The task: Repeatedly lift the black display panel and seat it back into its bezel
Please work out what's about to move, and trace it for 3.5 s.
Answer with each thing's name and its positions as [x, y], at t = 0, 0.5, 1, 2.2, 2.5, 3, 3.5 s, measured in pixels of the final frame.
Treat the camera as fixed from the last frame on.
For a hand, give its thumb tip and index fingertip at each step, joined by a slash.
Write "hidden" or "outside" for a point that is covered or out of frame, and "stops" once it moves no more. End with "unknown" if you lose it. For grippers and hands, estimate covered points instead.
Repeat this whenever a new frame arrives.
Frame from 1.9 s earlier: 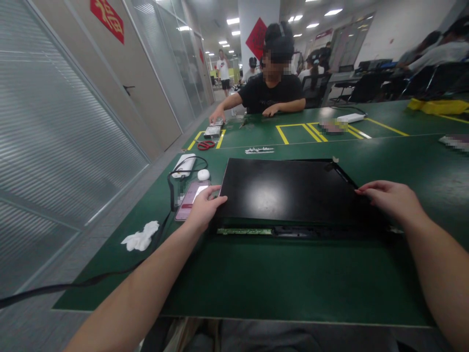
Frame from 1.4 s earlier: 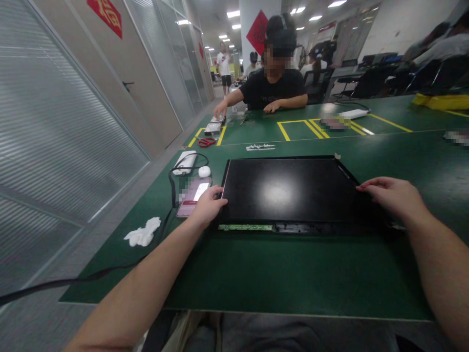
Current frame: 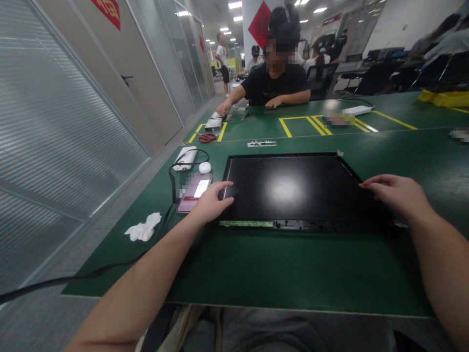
left hand: [233, 199]/[234, 185] [236, 219]/[240, 200] [236, 218]/[240, 202] [231, 216]/[241, 200] [230, 216]/[240, 202] [232, 216]/[238, 203] [227, 215]/[240, 203]

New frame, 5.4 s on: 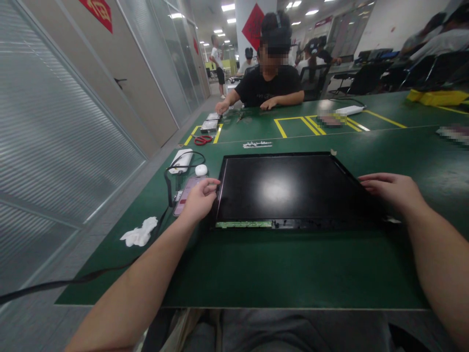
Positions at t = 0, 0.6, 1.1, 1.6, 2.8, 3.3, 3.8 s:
black display panel: [289, 187] [289, 183] [288, 182] [289, 181] [290, 172] [305, 166] [307, 164]
left hand: [217, 194]/[221, 185] [219, 190]/[214, 180] [223, 187]/[216, 176] [233, 190]/[229, 180] [235, 192]/[231, 170] [232, 189]/[229, 169] [230, 189]/[229, 169]

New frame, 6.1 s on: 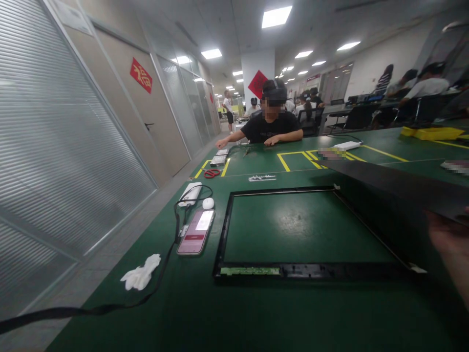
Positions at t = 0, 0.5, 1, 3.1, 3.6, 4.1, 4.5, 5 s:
black display panel: hidden [420, 185] [410, 177] [293, 221] stops

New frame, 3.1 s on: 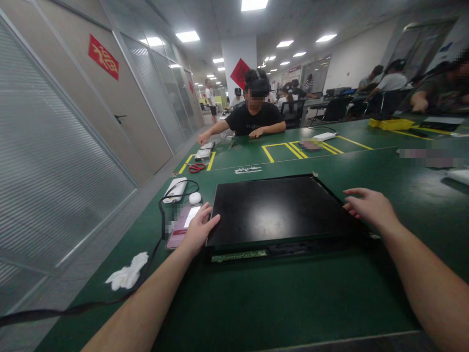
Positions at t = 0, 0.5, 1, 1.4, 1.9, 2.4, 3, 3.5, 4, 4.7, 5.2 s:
left hand: [220, 216]/[219, 210] [223, 218]/[223, 213] [222, 218]/[221, 215] [223, 219]/[221, 216] [223, 220]/[221, 216] [223, 221]/[221, 216] [225, 235]/[224, 224] [209, 234]/[212, 234] stops

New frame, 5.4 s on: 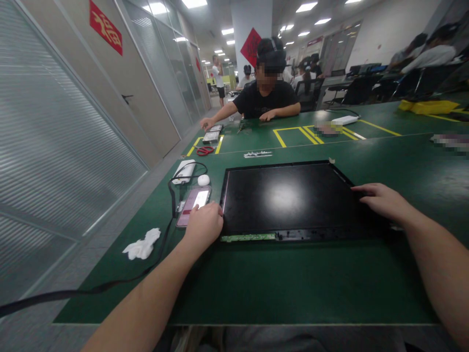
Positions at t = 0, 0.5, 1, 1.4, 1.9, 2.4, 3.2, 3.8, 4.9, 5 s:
left hand: [216, 215]/[221, 217] [217, 215]/[224, 201] [228, 209]/[221, 197] [229, 210]/[229, 196] [230, 211]/[228, 197] [230, 211]/[229, 197] [228, 212]/[230, 199] [229, 212]/[229, 198] [226, 196]/[217, 188] [226, 196]/[221, 188]
right hand: [360, 199]/[350, 191] [360, 199]/[349, 191] [361, 198]/[352, 191] [359, 198]/[352, 192] [358, 197]/[352, 191] [357, 198]/[350, 191] [372, 183]/[361, 182] [360, 194]/[359, 187] stops

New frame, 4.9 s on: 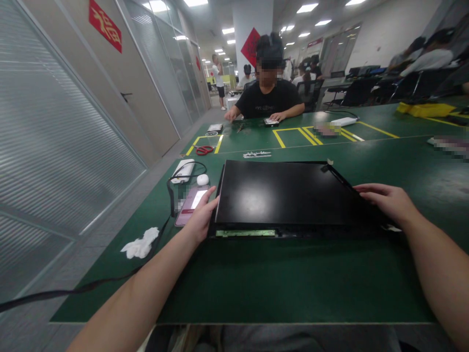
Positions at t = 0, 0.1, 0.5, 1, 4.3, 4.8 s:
left hand: [225, 196]/[216, 188] [225, 196]/[221, 188] [230, 204]/[229, 193] [233, 206]/[232, 185] [238, 221]/[240, 210] [237, 222]/[240, 211]

